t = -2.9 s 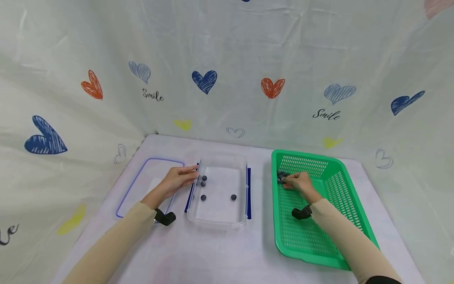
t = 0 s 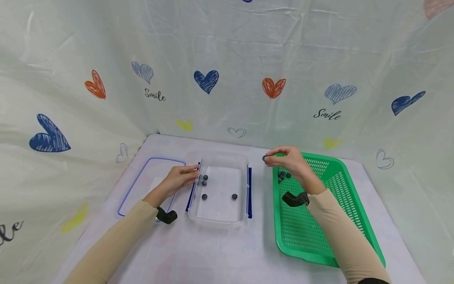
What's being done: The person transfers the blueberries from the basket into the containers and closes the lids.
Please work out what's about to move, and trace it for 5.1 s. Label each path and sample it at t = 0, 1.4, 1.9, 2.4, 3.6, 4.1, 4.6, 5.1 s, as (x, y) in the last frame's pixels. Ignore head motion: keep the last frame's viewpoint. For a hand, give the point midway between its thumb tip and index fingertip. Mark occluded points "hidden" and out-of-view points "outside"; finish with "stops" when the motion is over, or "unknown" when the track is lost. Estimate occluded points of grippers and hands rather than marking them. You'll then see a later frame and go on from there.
blueberry: (265, 159) (209, 196) stops
right hand: (265, 158) (229, 169) (254, 159) (282, 163) (289, 175) (288, 175) (290, 175) (293, 175)

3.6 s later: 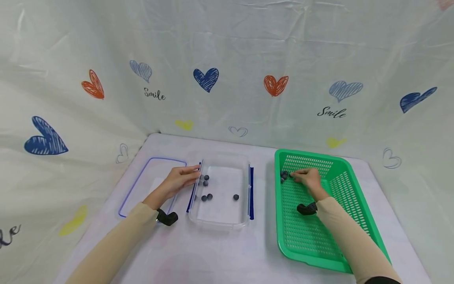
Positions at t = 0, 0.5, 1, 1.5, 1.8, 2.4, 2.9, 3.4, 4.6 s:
blueberry: (291, 174) (291, 175) (293, 176) (296, 176) (296, 175) (296, 173) (294, 170) (287, 169) (258, 170)
right hand: (292, 174) (291, 175) (293, 175) (296, 175) (296, 173) (296, 172) (294, 168) (286, 167) (257, 168)

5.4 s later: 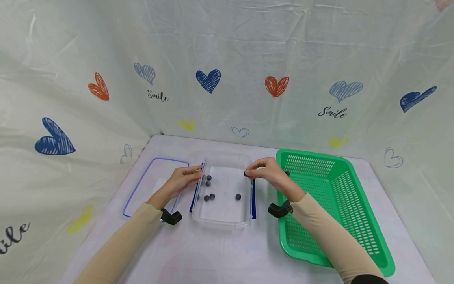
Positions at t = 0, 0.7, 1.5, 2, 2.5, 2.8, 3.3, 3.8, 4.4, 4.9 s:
blueberry: (246, 174) (227, 167) stops
right hand: (244, 173) (252, 166) (281, 161) (288, 166) (288, 171) (287, 172) (288, 173) (288, 173) (292, 172) (295, 166)

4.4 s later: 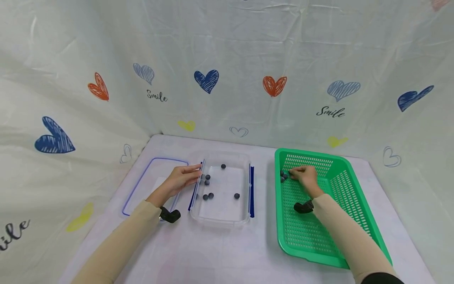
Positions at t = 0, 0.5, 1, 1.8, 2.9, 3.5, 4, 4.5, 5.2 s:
blueberry: (290, 172) (292, 167) (294, 165) (283, 161) (250, 162) (242, 167) (227, 180) stops
right hand: (291, 171) (294, 166) (295, 163) (284, 160) (251, 163) (242, 168) (243, 166) (261, 160) (282, 162)

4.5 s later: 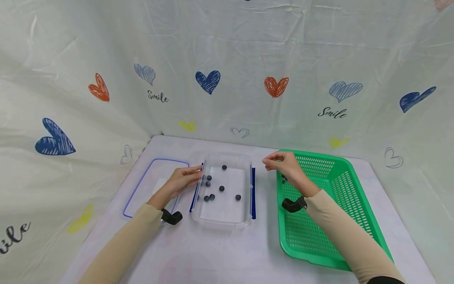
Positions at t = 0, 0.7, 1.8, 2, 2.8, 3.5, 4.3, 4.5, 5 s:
blueberry: (287, 177) (287, 177) (287, 177) (287, 177) (286, 177) (291, 172) (292, 166) (288, 165) (273, 164)
right hand: (262, 161) (284, 163) (288, 174) (287, 176) (286, 177) (291, 171) (292, 165) (289, 163) (273, 164)

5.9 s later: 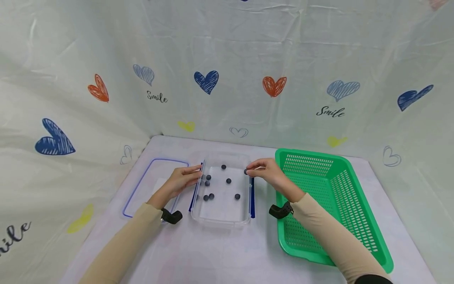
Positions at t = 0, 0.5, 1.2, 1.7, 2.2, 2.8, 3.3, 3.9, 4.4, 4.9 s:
blueberry: (246, 171) (244, 174) (227, 170) stops
blueberry: (282, 180) (282, 180) (282, 180) (282, 180) (282, 180) (283, 179) (282, 179) (283, 179) (285, 175) (289, 172)
right hand: (245, 171) (243, 174) (260, 163) (278, 162) (286, 168) (284, 176) (282, 179) (282, 179) (284, 175) (289, 169)

